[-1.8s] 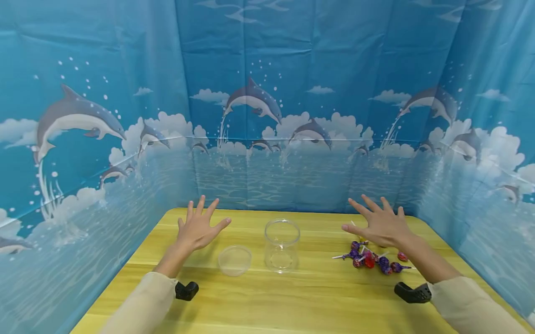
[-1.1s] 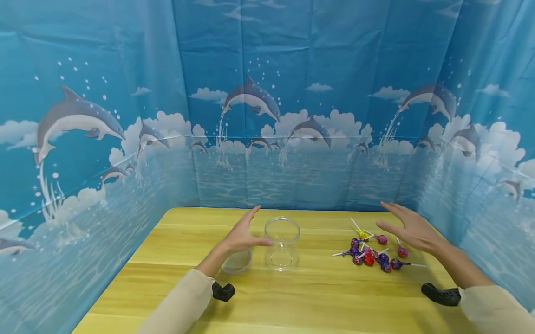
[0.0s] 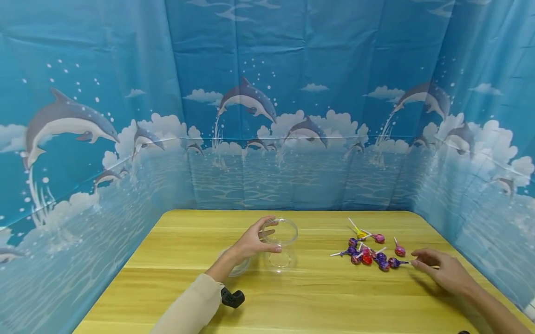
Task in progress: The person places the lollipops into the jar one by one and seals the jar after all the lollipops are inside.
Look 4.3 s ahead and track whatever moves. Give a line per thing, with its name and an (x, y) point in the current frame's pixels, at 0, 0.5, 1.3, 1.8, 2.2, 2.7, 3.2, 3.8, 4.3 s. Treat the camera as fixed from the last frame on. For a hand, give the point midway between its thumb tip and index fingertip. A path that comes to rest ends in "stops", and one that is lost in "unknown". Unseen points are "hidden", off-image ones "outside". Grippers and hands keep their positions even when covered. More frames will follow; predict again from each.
purple and pink lollipop: (395, 263) (395, 263) (395, 245) (374, 230) (348, 220) (316, 215) (287, 220) (271, 233) (277, 244)
right hand: (418, 256) (422, 269) (423, 248) (399, 230) (372, 220) (340, 212) (310, 217) (290, 225) (283, 230)

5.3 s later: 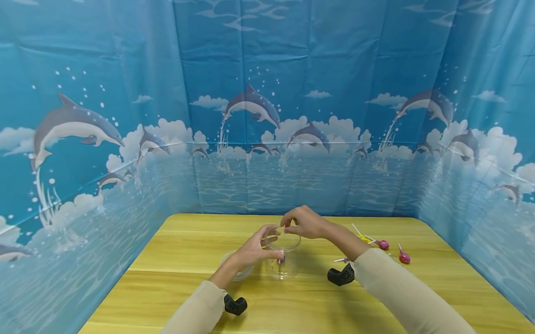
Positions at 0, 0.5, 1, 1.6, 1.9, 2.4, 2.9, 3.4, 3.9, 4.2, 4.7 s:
red lollipop: (371, 265) (371, 265) (371, 265) (371, 265) (371, 265) (371, 265) (371, 265) (373, 266) (373, 260) (369, 251) (355, 240)
right hand: (290, 229) (300, 227) (316, 225) (338, 229) (352, 233) (376, 240) (389, 254) (395, 263) (394, 255) (389, 246) (376, 234)

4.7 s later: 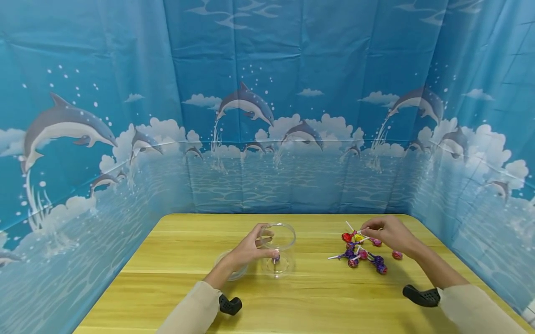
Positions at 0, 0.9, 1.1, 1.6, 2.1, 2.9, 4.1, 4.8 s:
red lollipop: (348, 238) (315, 226) (304, 223) (279, 231) (267, 239) (265, 260) stops
right hand: (368, 231) (335, 218) (324, 216) (296, 222) (284, 229) (276, 236) (306, 219) (344, 214)

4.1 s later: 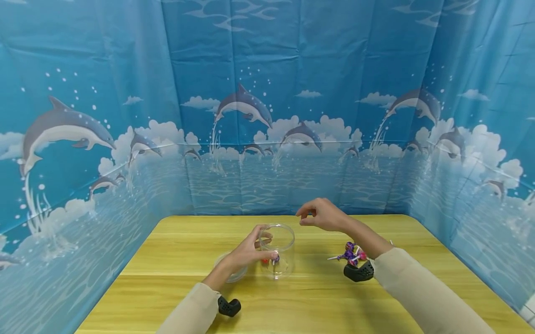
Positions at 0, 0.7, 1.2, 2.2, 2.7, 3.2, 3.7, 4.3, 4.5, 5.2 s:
pink lollipop: (395, 253) (395, 253) (395, 253) (395, 253) (394, 254) (380, 246) (379, 241) (369, 229) (364, 225) (323, 221)
right hand: (306, 220) (343, 215) (371, 215) (403, 238) (400, 245) (402, 247) (402, 241) (391, 228) (387, 225) (345, 219)

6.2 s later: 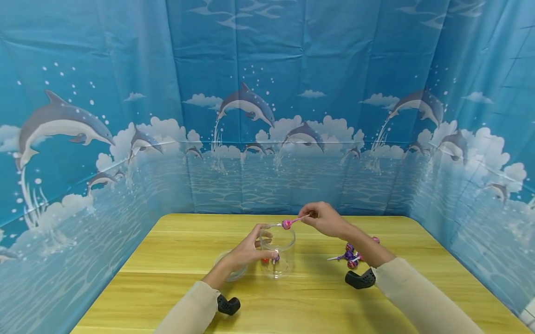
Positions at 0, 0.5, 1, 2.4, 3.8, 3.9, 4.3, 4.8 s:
pink lollipop: (288, 224) (277, 232) (272, 244) (271, 269) stops
right hand: (308, 219) (296, 226) (287, 237) (286, 239) (343, 233) (347, 236) (362, 245) (371, 249)

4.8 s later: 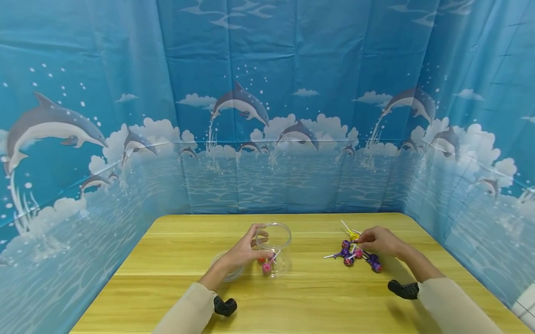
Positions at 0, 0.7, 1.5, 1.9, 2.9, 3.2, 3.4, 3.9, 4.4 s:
dark purple lollipop: (374, 259) (378, 258) (366, 248) (357, 242) (333, 230) (324, 227) (317, 224) (296, 221) (281, 230)
right hand: (367, 246) (369, 248) (374, 236) (372, 232) (354, 222) (345, 219) (338, 217) (317, 213) (300, 218)

